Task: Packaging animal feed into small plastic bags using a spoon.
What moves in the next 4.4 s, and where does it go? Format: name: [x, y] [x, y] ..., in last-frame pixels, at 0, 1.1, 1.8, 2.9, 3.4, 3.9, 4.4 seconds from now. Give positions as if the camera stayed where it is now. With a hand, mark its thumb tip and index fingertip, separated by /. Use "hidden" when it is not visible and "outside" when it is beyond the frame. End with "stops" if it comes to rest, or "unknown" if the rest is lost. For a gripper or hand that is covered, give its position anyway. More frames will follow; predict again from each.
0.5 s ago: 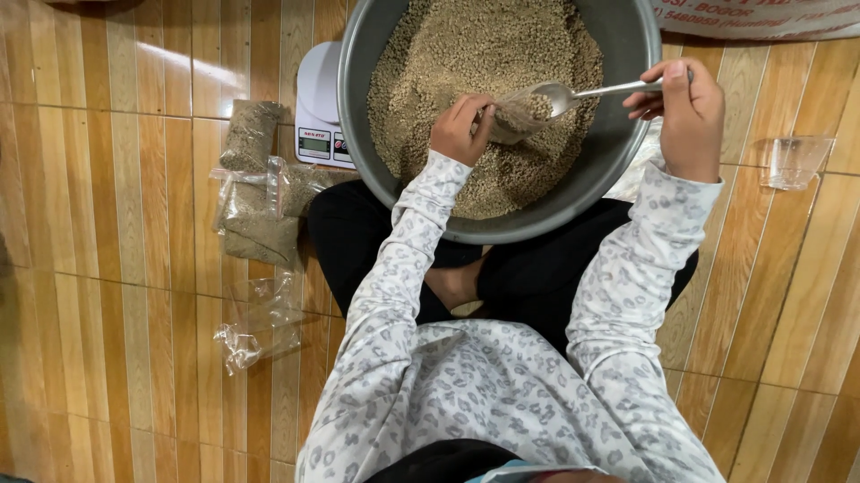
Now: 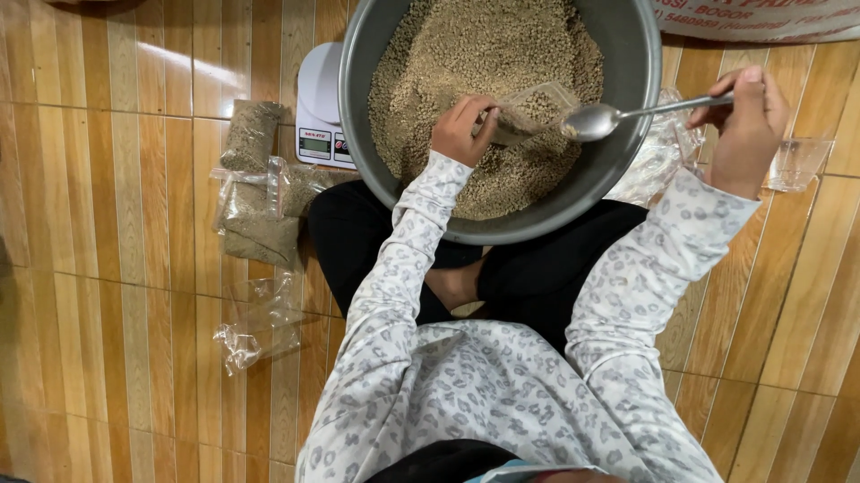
metal spoon: [654, 110] [566, 112] stops
small clear plastic bag of feed: [521, 117] [518, 112] [520, 112] [535, 148] [529, 142] [534, 143] [524, 150]
left hand: [496, 109]/[494, 101] [485, 100]/[485, 92] [489, 102]/[490, 95] [518, 138]/[522, 141] [526, 126]/[522, 128] [528, 129]/[521, 126] [530, 139]/[531, 119]
right hand: [750, 69]/[719, 92] [561, 104]/[564, 95] [564, 94]/[563, 97] [562, 124]/[556, 134] [570, 115]/[568, 114] [568, 117]/[565, 115] [542, 129]/[540, 130]

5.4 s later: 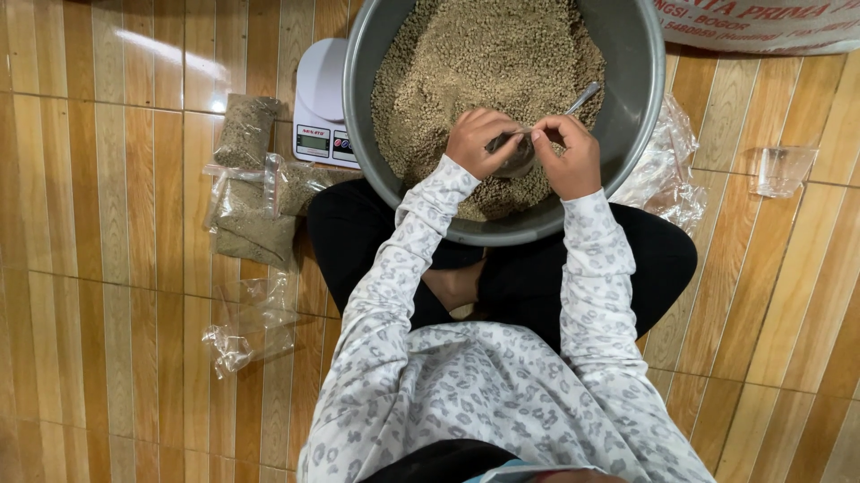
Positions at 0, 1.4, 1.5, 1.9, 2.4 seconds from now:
left hand: [519, 135]/[521, 129] [508, 130]/[505, 127] [508, 130]/[509, 129] [511, 127]/[510, 126] [492, 125]/[493, 123]
right hand: [536, 130]/[535, 129] [531, 129]/[532, 126] [532, 130]/[534, 125] [532, 130]/[534, 129] [553, 122]/[556, 121]

